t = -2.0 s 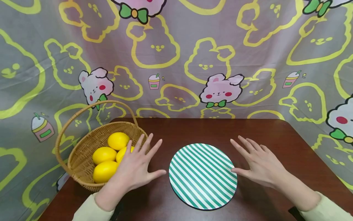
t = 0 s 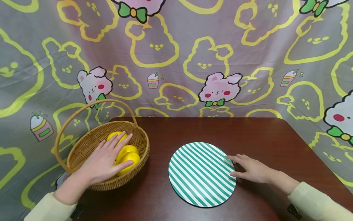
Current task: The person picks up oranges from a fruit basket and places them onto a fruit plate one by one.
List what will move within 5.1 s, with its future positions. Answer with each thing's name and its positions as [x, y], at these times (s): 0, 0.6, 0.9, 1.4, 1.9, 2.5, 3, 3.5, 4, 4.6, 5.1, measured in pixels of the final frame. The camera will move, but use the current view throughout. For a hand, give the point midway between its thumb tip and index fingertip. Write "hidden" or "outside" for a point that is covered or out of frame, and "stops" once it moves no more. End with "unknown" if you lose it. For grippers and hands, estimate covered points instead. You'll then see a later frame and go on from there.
left hand: [132, 148] [125, 144] [124, 143] [125, 140] [127, 142] [130, 152] [129, 158] [129, 163] [130, 168] [128, 165] [127, 165]

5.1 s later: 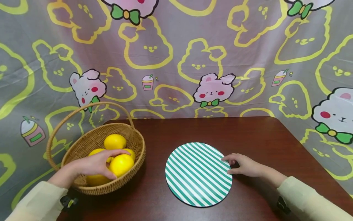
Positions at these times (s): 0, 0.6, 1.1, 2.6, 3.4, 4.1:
yellow lemon-like citrus fruit: [121, 165] [124, 156] [140, 150] [192, 138] [197, 144] [196, 146]
left hand: [123, 167] [126, 154] [141, 149] [193, 140] [199, 146] [198, 146]

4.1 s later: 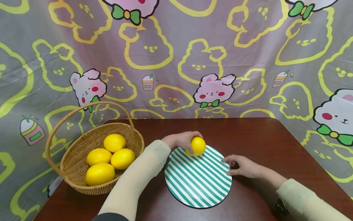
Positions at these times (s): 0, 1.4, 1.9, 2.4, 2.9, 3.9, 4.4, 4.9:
left hand: [198, 147] [199, 142] [199, 140] [197, 133] [195, 131] [174, 131] [155, 134] [136, 133]

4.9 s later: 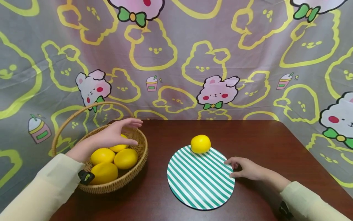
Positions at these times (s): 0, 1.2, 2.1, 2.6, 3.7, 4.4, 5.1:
yellow lemon-like citrus fruit: [126, 159] [126, 159] [127, 159] [128, 159] [128, 159] [128, 151] [132, 145]
left hand: [140, 133] [126, 154] [129, 158] [130, 158] [131, 157] [130, 150] [134, 143]

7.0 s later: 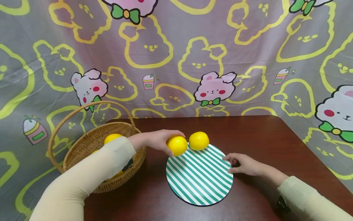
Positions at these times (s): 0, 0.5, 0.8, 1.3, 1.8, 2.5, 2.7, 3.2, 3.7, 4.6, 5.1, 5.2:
yellow lemon-like citrus fruit: [176, 146] [180, 151] [186, 150] [183, 155] stops
left hand: [180, 147] [183, 152] [188, 151] [186, 155] [185, 157] [184, 155] [184, 155] [185, 152] [183, 147] [161, 136] [145, 132] [141, 133]

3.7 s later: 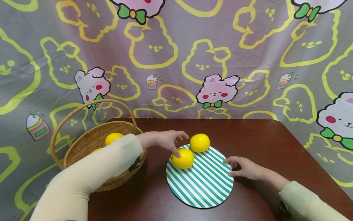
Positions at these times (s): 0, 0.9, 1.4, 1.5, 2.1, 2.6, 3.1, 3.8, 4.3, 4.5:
left hand: [185, 148] [163, 136] [147, 132] [143, 132] [125, 136] [116, 156] [116, 163] [118, 170] stops

